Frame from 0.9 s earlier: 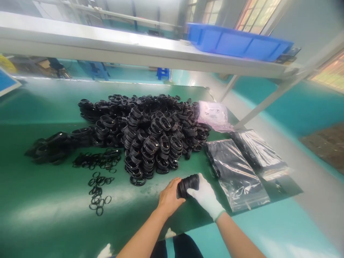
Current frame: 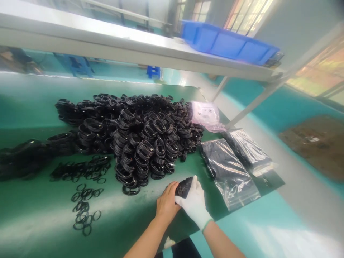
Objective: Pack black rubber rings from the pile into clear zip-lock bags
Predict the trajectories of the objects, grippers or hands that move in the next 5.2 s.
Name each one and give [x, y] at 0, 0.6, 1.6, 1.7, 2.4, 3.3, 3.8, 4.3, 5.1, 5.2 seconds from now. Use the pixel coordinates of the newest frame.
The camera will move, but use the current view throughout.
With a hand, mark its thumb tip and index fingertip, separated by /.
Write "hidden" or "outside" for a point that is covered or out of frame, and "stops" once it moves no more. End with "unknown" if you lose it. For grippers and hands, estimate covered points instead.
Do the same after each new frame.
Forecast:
stack of black rubber rings: [184, 188] [184, 185] [249, 211] [249, 208] [238, 194] [234, 194] [234, 191] [232, 192] [239, 184] [238, 184]
clear zip-lock bag of black rings: [228, 173] [228, 173] [224, 166] [226, 166] [223, 168] [222, 173] [223, 171] [221, 171] [221, 166] [220, 166]
left hand: [177, 204]/[178, 183] [178, 194]/[179, 179] [235, 195]/[233, 196] [238, 196]/[235, 196] unknown
right hand: [180, 196]/[197, 177] [182, 190]/[195, 172] [260, 227]/[244, 192] [258, 222]/[242, 188] [238, 198]/[243, 179] [235, 200]/[245, 182] [234, 196]/[248, 185] [238, 197]/[244, 185] [248, 194]/[246, 182] [248, 195]/[244, 182]

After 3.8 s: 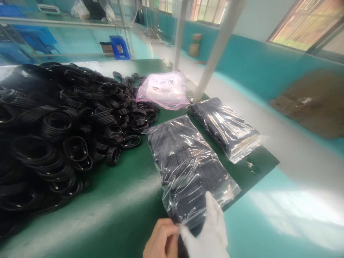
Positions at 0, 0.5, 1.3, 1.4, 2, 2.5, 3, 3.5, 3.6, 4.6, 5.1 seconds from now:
stack of black rubber rings: [189, 209] [186, 213] [196, 197] [195, 196] [197, 212] [195, 194] [196, 191] [196, 193] [195, 194] [195, 198] [204, 194]
clear zip-lock bag of black rings: [188, 169] [186, 169] [188, 163] [187, 162] [191, 168] [186, 160] [186, 159] [186, 159] [185, 159] [188, 160] [188, 155]
right hand: [189, 219]/[212, 194] [195, 219]/[205, 195] [215, 208]/[207, 191] [214, 209]/[205, 190] [220, 208]/[212, 192] [215, 205]/[204, 185] [217, 205]/[205, 187] [217, 203]/[204, 186] [217, 204]/[204, 187] [221, 210]/[204, 194] [224, 203]/[211, 187]

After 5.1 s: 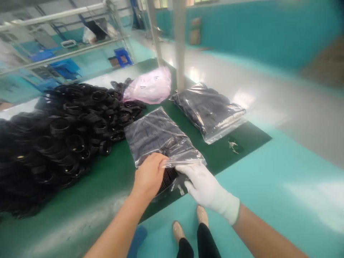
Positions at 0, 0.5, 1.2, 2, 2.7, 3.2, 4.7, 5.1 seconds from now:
stack of black rubber rings: [168, 174] [173, 165] [163, 176] [163, 173] hidden hidden hidden hidden
clear zip-lock bag of black rings: [161, 143] [167, 144] [163, 148] [161, 146] [165, 150] [162, 152] [163, 151] [162, 148]
left hand: [165, 163]/[170, 163] [172, 171]/[168, 159] [160, 185]/[164, 183] [164, 182]/[160, 167] [149, 209]/[156, 214] [149, 209]/[155, 217] [138, 182]/[139, 183] [157, 167]/[163, 162]
right hand: [189, 182]/[177, 169] [194, 176]/[181, 165] [183, 186]/[176, 173] [175, 178]/[176, 168] [172, 207]/[158, 201] [163, 203]/[154, 200] [171, 211]/[153, 195] [183, 185]/[178, 177]

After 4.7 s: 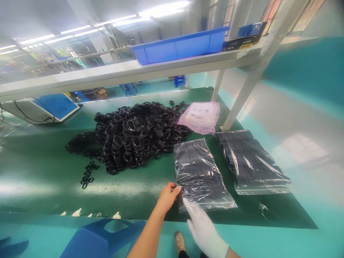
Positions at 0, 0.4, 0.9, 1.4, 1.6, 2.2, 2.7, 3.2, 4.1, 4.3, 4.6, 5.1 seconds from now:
left hand: [178, 186]/[176, 187] [196, 185]/[201, 184] [200, 189]/[202, 179] [196, 201]/[198, 203] [202, 224]/[205, 212] [208, 204]/[206, 184] [208, 204]/[205, 186] [207, 209]/[209, 190] [210, 214]/[211, 195] [212, 211]/[212, 199] [214, 206]/[209, 192] [209, 204]/[206, 186]
right hand: [195, 220]/[184, 201] [208, 208]/[204, 199] [209, 200]/[207, 198] [213, 207]/[209, 197] [216, 209]/[210, 191] [226, 200]/[208, 189] [229, 200]/[210, 190] [231, 198]/[213, 191] [231, 200]/[212, 191] [231, 199]/[212, 191] [230, 199]/[212, 191] [226, 206]/[209, 190]

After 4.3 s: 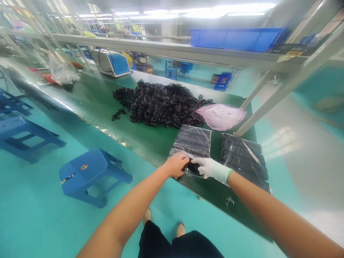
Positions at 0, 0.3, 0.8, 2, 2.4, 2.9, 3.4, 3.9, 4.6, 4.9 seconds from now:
left hand: [184, 171]/[188, 164] [187, 171]/[190, 159] [185, 168]/[189, 155] [163, 159]/[162, 161] [163, 160]/[163, 163] [168, 149]/[166, 152] [172, 151]/[171, 152] [173, 149]/[170, 152] [167, 154]/[162, 162] [168, 156]/[162, 162]
right hand: [203, 171]/[192, 162] [202, 171]/[192, 161] [197, 173]/[190, 158] [174, 171]/[174, 164] [169, 168]/[168, 162] [169, 169]/[169, 158] [169, 168]/[170, 154] [170, 169]/[173, 158] [173, 169]/[175, 166] [174, 168]/[177, 165]

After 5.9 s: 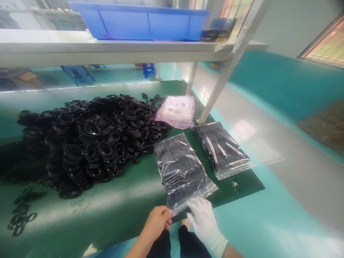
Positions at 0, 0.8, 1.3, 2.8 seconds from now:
clear zip-lock bag of black rings: [182, 172] [185, 172] [183, 173] [189, 180]
left hand: [173, 209]/[171, 219] [173, 212]/[173, 221] [173, 210]/[170, 219] [194, 173]/[192, 177]
right hand: [192, 211]/[188, 202] [179, 222]/[172, 208] [215, 192]/[216, 188] [216, 186]/[217, 190]

